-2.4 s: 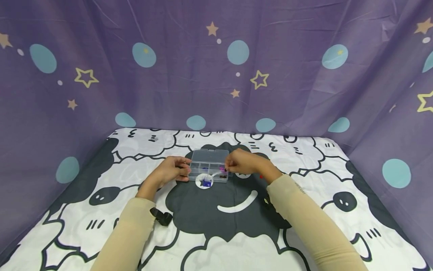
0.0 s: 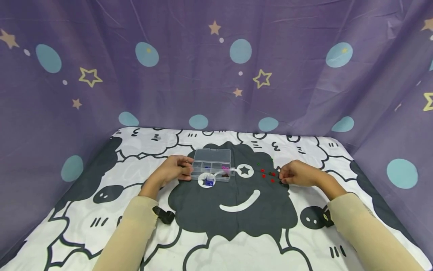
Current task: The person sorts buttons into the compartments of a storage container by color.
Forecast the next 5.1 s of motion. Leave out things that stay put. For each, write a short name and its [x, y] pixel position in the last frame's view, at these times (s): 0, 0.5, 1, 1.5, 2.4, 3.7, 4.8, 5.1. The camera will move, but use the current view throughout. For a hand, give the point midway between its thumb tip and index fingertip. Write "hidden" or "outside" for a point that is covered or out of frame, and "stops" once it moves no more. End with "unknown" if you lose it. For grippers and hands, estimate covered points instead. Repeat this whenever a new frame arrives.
dark brown button: [281, 182] [281, 183] [281, 182] [278, 178] [257, 171] [227, 171] hidden hidden
right hand: [277, 182] [278, 185] [279, 183] [275, 179] [253, 172] [224, 171] [250, 170] [257, 170]

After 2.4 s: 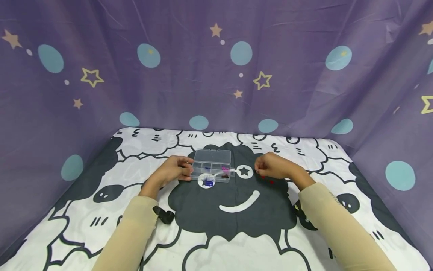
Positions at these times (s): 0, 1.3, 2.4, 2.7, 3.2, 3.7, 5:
dark brown button: [256, 172] [226, 172] hidden hidden hidden hidden hidden
right hand: [252, 172] [224, 171] [250, 170] [257, 171] [266, 174] stops

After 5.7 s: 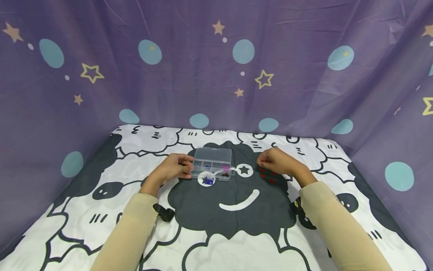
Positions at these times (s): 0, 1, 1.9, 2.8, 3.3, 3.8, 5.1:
dark brown button: [258, 165] [233, 165] hidden hidden hidden hidden hidden
right hand: [254, 165] [228, 166] [232, 165] [263, 161] [270, 168] [271, 173] [269, 172]

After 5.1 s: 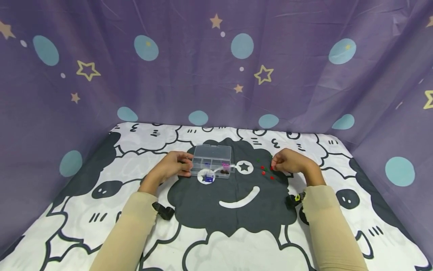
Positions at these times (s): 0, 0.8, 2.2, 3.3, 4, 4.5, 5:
red button: [273, 168] [247, 166] [209, 167] [207, 170] stops
right hand: [269, 169] [242, 167] [205, 167] [220, 161] [250, 161] [258, 166] [258, 168]

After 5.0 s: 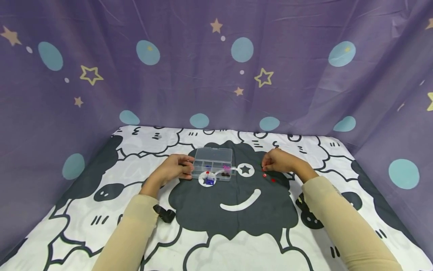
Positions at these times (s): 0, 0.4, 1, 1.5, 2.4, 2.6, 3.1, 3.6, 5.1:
red button: [265, 169] [265, 169] [266, 169] [256, 164] [232, 161] [227, 161] [216, 166] [208, 169] hidden
right hand: [259, 170] [259, 170] [262, 170] [254, 163] [228, 161] [225, 162] [215, 165] [207, 169] [236, 165]

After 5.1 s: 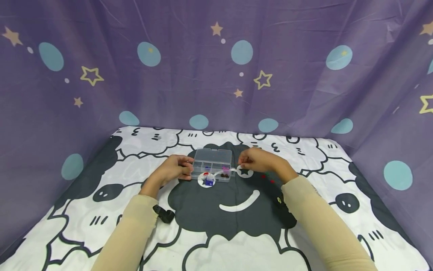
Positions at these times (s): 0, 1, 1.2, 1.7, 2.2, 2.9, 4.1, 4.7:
red button: [263, 177] [264, 177] [264, 176] [263, 177] [264, 176] [257, 167] [230, 161] [218, 165]
right hand: [235, 166] [261, 178] [261, 179] [260, 179] [260, 177] [252, 169] [225, 163] [214, 166]

